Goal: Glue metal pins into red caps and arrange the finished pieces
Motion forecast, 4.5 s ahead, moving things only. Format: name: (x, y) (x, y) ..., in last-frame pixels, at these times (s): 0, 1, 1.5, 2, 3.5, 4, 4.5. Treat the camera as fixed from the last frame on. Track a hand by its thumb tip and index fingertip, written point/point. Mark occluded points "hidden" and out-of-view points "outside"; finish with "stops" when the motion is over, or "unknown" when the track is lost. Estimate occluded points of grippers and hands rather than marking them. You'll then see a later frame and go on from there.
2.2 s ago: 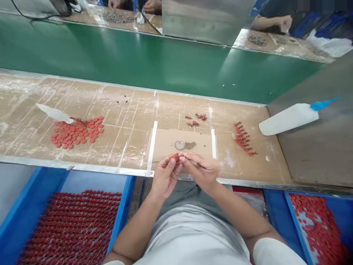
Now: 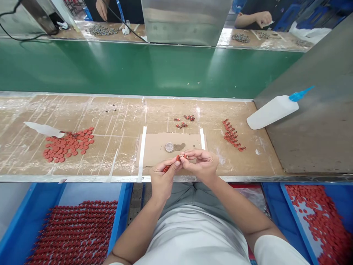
red cap: (178, 158) (181, 158) (184, 161) (201, 161) hidden hidden hidden
metal pin with red end: (185, 157) (187, 156) (188, 159) (206, 158) hidden hidden hidden
handful of red caps: (166, 169) (167, 169) (170, 169) hidden (188, 172) hidden hidden
left hand: (179, 163)/(176, 159) (178, 164)/(176, 158) (179, 165)/(177, 162) (182, 162)/(186, 160) (183, 157)/(199, 155) (194, 169)/(198, 164) (190, 170)/(193, 164)
right hand: (182, 160)/(185, 156) (186, 160)/(189, 152) (183, 165)/(187, 154) (205, 161)/(207, 155) (196, 174)/(192, 166) (200, 174)/(201, 164) (202, 177)/(196, 172)

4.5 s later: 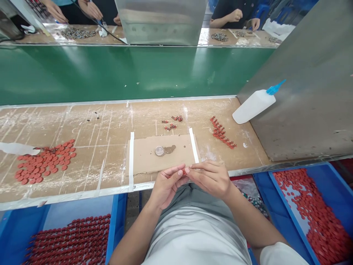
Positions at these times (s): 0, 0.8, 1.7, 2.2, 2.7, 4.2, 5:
red cap: (184, 171) (158, 166) (155, 169) (155, 169) (155, 169) (149, 168) (153, 168)
metal pin with red end: (165, 121) (165, 121) (162, 122) (164, 129) (171, 140) (159, 145) (156, 166)
left hand: (181, 172)/(183, 166) (155, 167)/(157, 162) (154, 172)/(154, 166) (153, 171)/(154, 166) (153, 172)/(154, 166) (148, 172)/(147, 166) (150, 170)/(152, 165)
right hand: (193, 178)/(186, 175) (176, 133)/(174, 130) (164, 122)/(163, 123) (168, 129)/(166, 129) (173, 142)/(171, 142) (160, 148)/(160, 142) (159, 170)/(156, 164)

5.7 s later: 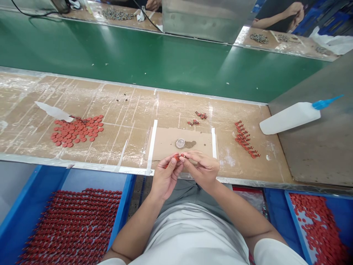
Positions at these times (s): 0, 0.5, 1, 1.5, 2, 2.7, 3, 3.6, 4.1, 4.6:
red cap: (176, 158) (178, 158) (183, 159) (188, 159) (197, 161) (200, 159) (201, 161) (227, 156) (244, 150) (239, 150)
metal pin with red end: (182, 155) (184, 157) (189, 158) (194, 160) (202, 162) (206, 158) (206, 159) (233, 155) (238, 151) (242, 149)
handful of red caps: hidden hidden (169, 167) (175, 168) (182, 170) (186, 167) (188, 167) (191, 168) (191, 167) (192, 165)
left hand: (175, 159)/(176, 155) (176, 162)/(176, 156) (182, 162)/(180, 159) (187, 164)/(184, 162) (196, 167)/(193, 163) (198, 162)/(197, 156) (200, 163)/(198, 160) (192, 156)/(203, 157) (188, 153)/(203, 153) (184, 151)/(201, 150)
right hand: (183, 161)/(184, 156) (184, 162)/(184, 157) (189, 163)/(190, 159) (193, 164)/(195, 160) (201, 166)/(205, 162) (205, 164)/(209, 158) (204, 165)/(210, 157) (232, 158)/(239, 151) (241, 152)/(248, 145) (221, 172)/(224, 167)

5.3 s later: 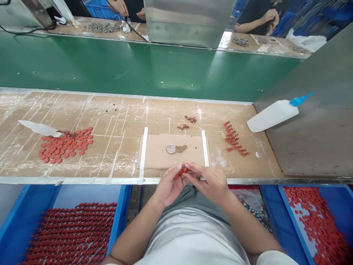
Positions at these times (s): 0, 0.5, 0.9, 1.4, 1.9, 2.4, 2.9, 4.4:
red cap: (185, 169) (175, 169) (172, 171) (169, 172) (168, 171) (167, 168) (165, 167) (170, 162)
metal pin with red end: (180, 127) (180, 127) (179, 127) (180, 126) (177, 142) (173, 144) (171, 144) (175, 160)
left hand: (182, 166)/(189, 164) (171, 168)/(174, 162) (170, 175)/(171, 168) (168, 176)/(168, 169) (166, 174)/(167, 167) (165, 171)/(166, 165) (164, 170)/(165, 164) (168, 165)/(168, 160)
right hand: (190, 177)/(187, 164) (187, 144)/(186, 138) (180, 128)/(178, 126) (179, 129)/(178, 125) (178, 144)/(180, 140) (174, 147)/(173, 143) (172, 148)/(171, 145) (175, 166)/(177, 159)

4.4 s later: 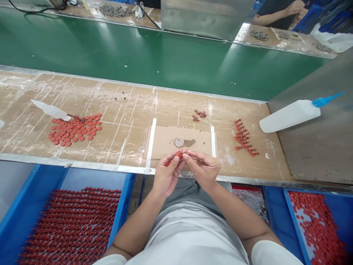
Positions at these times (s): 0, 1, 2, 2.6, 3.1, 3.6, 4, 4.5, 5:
red cap: (179, 155) (181, 156) (191, 156) (191, 156) (195, 155) (216, 143) (225, 141) stops
metal pin with red end: (185, 152) (186, 154) (198, 155) (198, 155) (202, 153) (223, 144) (229, 140) stops
left hand: (178, 157)/(177, 152) (180, 161)/(178, 154) (192, 162)/(188, 158) (192, 163)/(189, 158) (197, 161)/(194, 157) (181, 153)/(191, 151) (180, 153)/(195, 150) stops
right hand: (185, 158)/(188, 152) (185, 161)/(188, 155) (194, 159)/(198, 156) (195, 158)/(198, 155) (199, 158)/(203, 153) (221, 147)/(226, 143) (227, 142)/(231, 138) (225, 148)/(229, 144) (189, 174)/(188, 168)

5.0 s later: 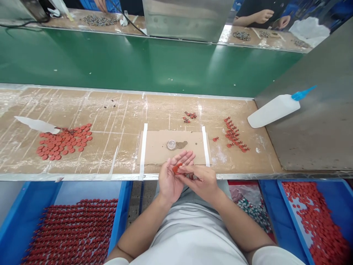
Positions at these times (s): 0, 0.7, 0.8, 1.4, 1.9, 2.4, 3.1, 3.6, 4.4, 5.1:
red cap: (176, 169) (182, 169) (181, 169) (168, 164) (165, 165) (166, 163) (166, 163) (165, 162) (166, 161) (170, 159)
metal pin with red end: (187, 121) (187, 121) (187, 121) (187, 121) (187, 122) (186, 131) (186, 134) (175, 140) (175, 138) (178, 157)
handful of red caps: (176, 167) (172, 175) (172, 174) hidden hidden hidden hidden hidden hidden hidden
left hand: (170, 157)/(187, 152) (183, 174)/(180, 165) (182, 174)/(180, 164) (166, 165)/(167, 160) (162, 166)/(164, 161) (164, 165)/(164, 160) (164, 166)/(164, 160) (164, 165)/(163, 160) (164, 164)/(164, 159) (169, 163)/(167, 156)
right hand: (181, 176)/(180, 171) (193, 182)/(184, 180) (191, 182)/(185, 178) (192, 136)/(191, 130) (186, 123)/(188, 123) (186, 132)/(182, 130) (184, 137)/(184, 133) (176, 145)/(175, 141) (175, 142)/(175, 136) (178, 163)/(180, 156)

